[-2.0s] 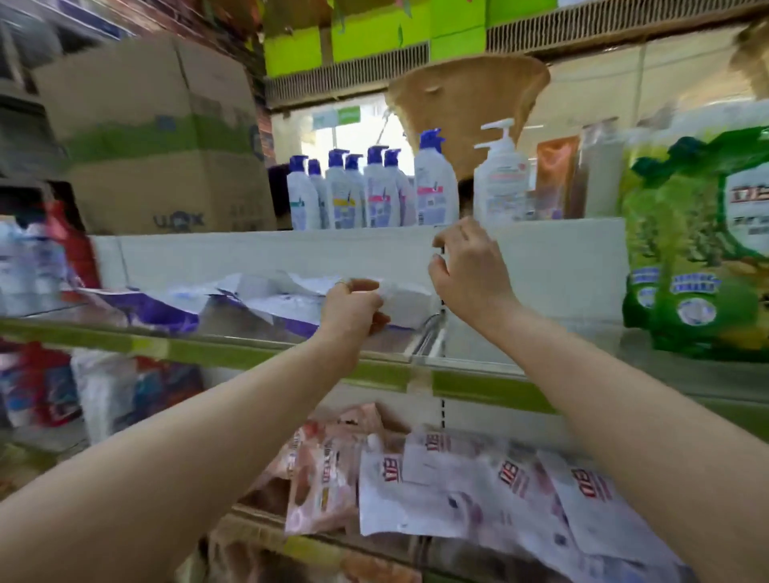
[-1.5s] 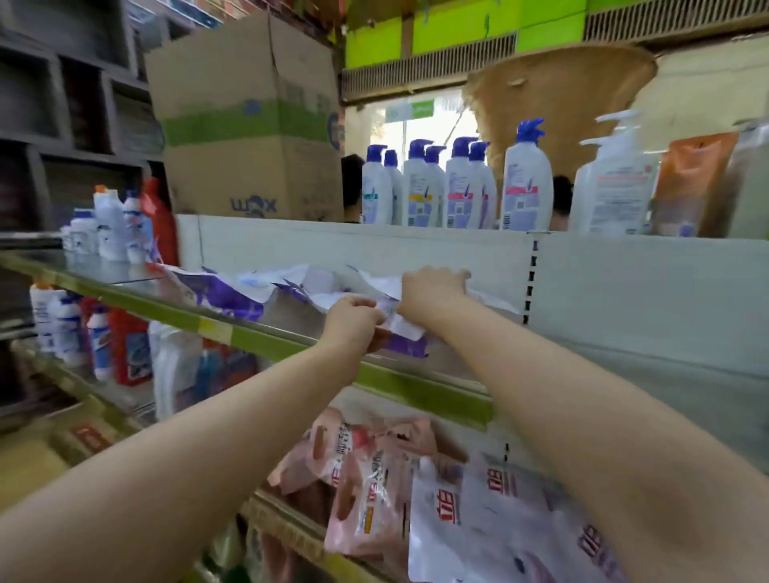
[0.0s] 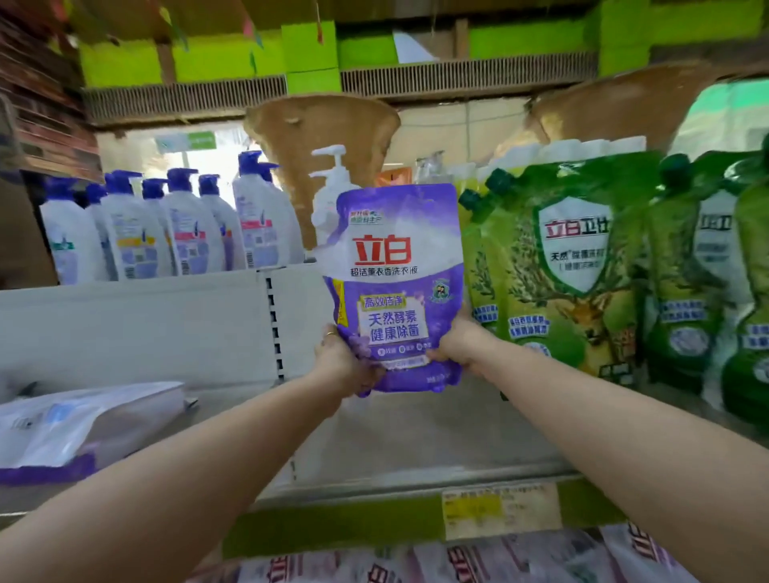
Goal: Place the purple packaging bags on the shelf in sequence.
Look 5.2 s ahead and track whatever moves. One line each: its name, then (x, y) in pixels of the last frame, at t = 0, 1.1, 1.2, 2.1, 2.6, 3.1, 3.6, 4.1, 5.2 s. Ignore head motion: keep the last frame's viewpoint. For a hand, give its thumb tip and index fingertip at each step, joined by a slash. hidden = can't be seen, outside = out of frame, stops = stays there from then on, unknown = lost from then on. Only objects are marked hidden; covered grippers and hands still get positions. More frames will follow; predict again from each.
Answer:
purple detergent pouch: (84, 433) (84, 433) (84, 433) (158, 308) (251, 307) (265, 297) (262, 296) (226, 291) (226, 291)
left hand: (384, 373)/(341, 332) outside outside (114, 408)/(64, 400) (259, 376)/(200, 335) (289, 342)/(208, 335) (226, 366)/(207, 335) outside outside
right hand: (422, 354)/(456, 307) (73, 302)/(97, 323) outside/(19, 343) (114, 276)/(129, 308) (245, 291)/(267, 295) (296, 352)/(311, 346) (278, 315)/(291, 295) outside outside

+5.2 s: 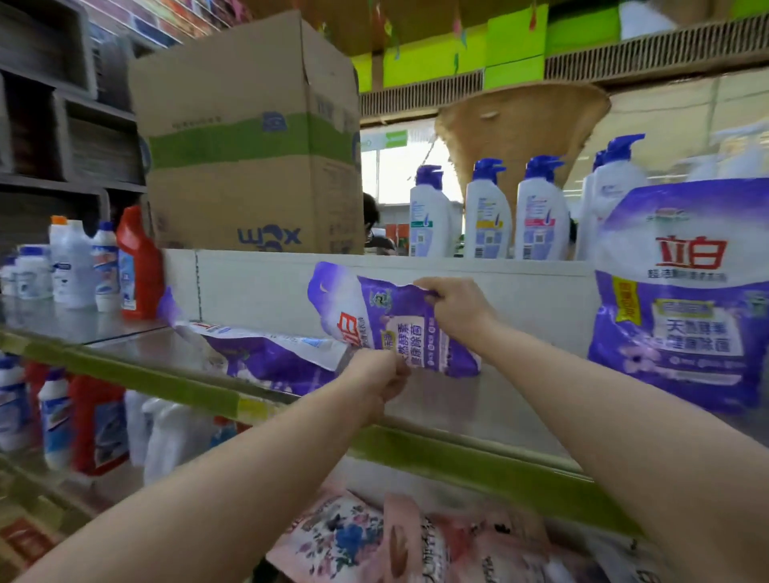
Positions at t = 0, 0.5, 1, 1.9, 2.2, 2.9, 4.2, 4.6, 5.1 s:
purple detergent pouch: (390, 322) (561, 292) outside outside outside hidden outside stops
purple detergent pouch: (267, 357) (267, 357) (267, 357) (267, 357) (267, 357) (267, 357) (448, 290) (647, 298) (681, 304)
left hand: (403, 376)/(400, 357) (572, 344)/(527, 310) outside/(718, 253) outside outside (366, 352)/(335, 332) (429, 302)/(368, 278) (641, 292)/(579, 240) (696, 311)/(614, 252)
right hand: (430, 294)/(414, 280) (686, 306)/(690, 287) outside outside outside (389, 255)/(393, 244) (515, 284)/(510, 287) outside/(762, 271) outside

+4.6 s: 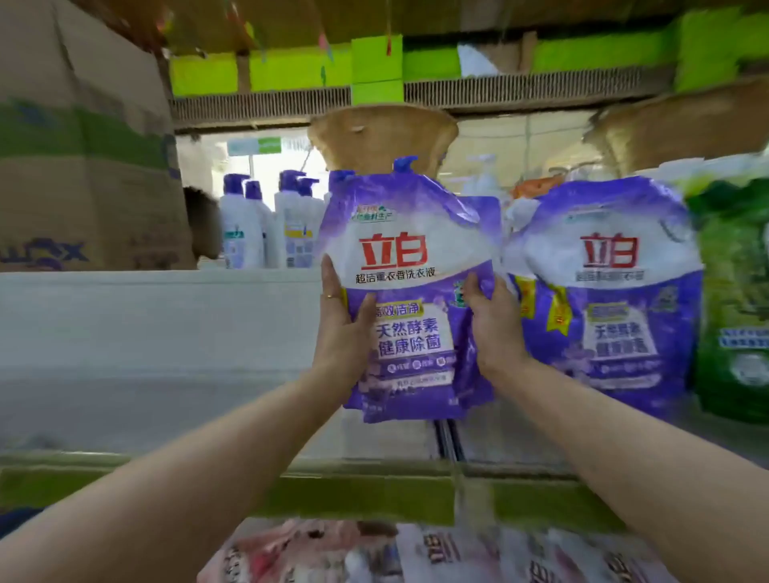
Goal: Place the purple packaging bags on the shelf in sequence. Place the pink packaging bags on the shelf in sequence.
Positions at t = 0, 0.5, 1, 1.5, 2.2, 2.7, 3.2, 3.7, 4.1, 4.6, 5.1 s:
purple detergent pouch: (406, 297) (440, 300) (443, 295) (440, 290) (473, 318) (473, 318) hidden hidden hidden hidden hidden
left hand: (373, 294)/(327, 250) (423, 306)/(365, 259) (446, 376)/(360, 292) (448, 378)/(367, 290) outside outside outside outside outside outside outside
right hand: (466, 274)/(456, 271) (488, 291)/(497, 301) (472, 366)/(535, 307) (504, 356)/(528, 357) outside outside outside outside outside outside outside

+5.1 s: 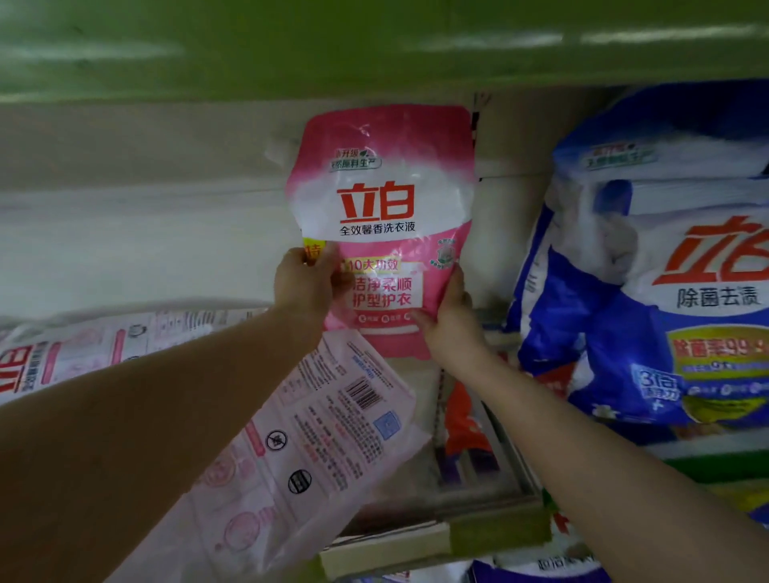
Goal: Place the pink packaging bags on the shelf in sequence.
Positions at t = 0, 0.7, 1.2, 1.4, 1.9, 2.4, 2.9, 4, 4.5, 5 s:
pink detergent pouch: (384, 234) (241, 283) stops
pink detergent pouch: (300, 451) (258, 451) (257, 417) (370, 288) (397, 262) (391, 261) (402, 277) stops
pink detergent pouch: (108, 345) (108, 345) (108, 345) (108, 345) (108, 345) (108, 345) (108, 345) (134, 286) (197, 254) (206, 248)
left hand: (334, 245)/(337, 254) (182, 362)/(177, 386) (206, 351)/(196, 387) (159, 228)/(205, 255) (337, 250)/(337, 245) (304, 237)/(321, 272) (193, 361)/(200, 347) (59, 450)/(73, 423) (207, 383)/(204, 364) (256, 348)/(244, 315)
right hand: (408, 308)/(445, 257) outside/(251, 504) (360, 466)/(318, 430) (446, 326)/(424, 325) (475, 275)/(458, 271) (474, 274)/(465, 275) (331, 337)/(346, 303) (178, 275)/(165, 275) unknown

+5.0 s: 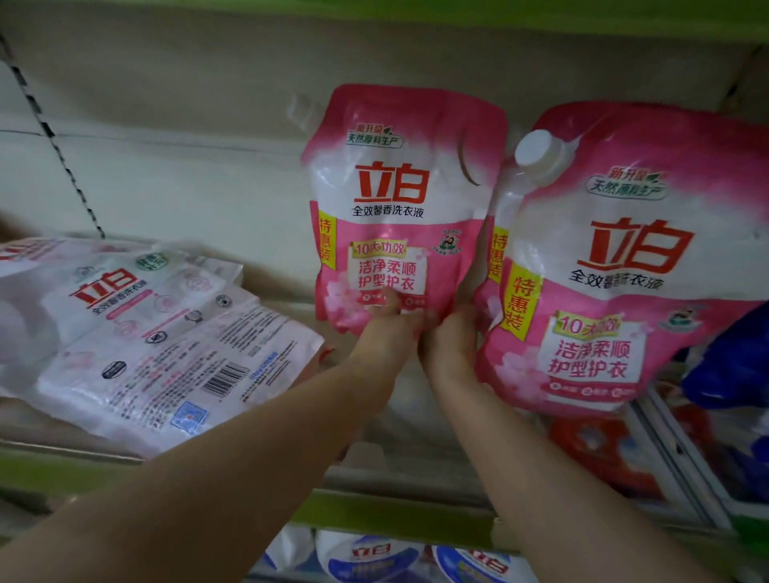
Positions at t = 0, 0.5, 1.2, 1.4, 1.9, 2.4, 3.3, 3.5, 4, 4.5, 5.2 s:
pink detergent pouch: (399, 214) (400, 215) (308, 233) stops
pink detergent pouch: (168, 349) (168, 349) (141, 345) (106, 343) (323, 281) (379, 240) (364, 250) stops
pink detergent pouch: (26, 258) (26, 258) (26, 258) (26, 258) (26, 258) (26, 258) (26, 258) (26, 258) (63, 279) (54, 280) (168, 205)
left hand: (427, 317)/(407, 283) (341, 300)/(352, 272) (47, 371)/(58, 373) (54, 371)/(55, 371) (271, 397)/(289, 346) (395, 389)/(380, 321) (164, 366)/(185, 316) (43, 344)/(47, 283) outside outside (104, 140)/(99, 139)

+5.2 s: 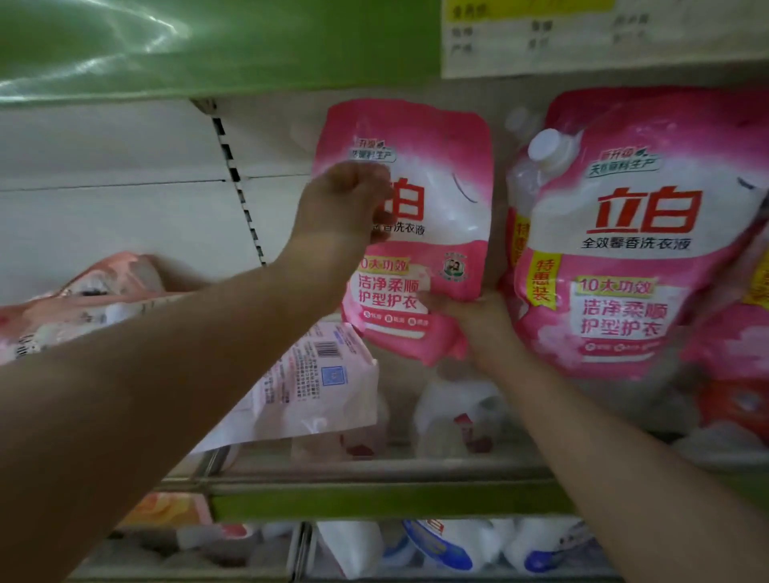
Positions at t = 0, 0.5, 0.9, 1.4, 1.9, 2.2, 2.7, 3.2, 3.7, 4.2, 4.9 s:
pink detergent pouch: (406, 231) (408, 222) (421, 217) (421, 217) (423, 224) (421, 239) stops
pink detergent pouch: (294, 391) (294, 391) (294, 391) (294, 391) (294, 391) (294, 391) (219, 380) (259, 326) (367, 288) (420, 261) (443, 256)
left hand: (385, 176)/(398, 176) (400, 307)/(365, 283) (413, 323)/(394, 285) (404, 302)/(382, 285) (366, 309)/(351, 280) (275, 322)/(273, 291) (120, 358)/(101, 340) (124, 296)/(141, 282) (320, 379)/(314, 346) (377, 335)/(377, 325) (396, 327)/(380, 323)
right hand: (417, 305)/(422, 280) (407, 312)/(481, 267) (418, 313)/(502, 261) (422, 313)/(485, 256) (425, 325)/(482, 272) (292, 400)/(296, 336) (232, 431)/(217, 353) (302, 309)/(274, 326) (424, 300)/(419, 293) (497, 297)/(472, 296) (494, 289)/(507, 340)

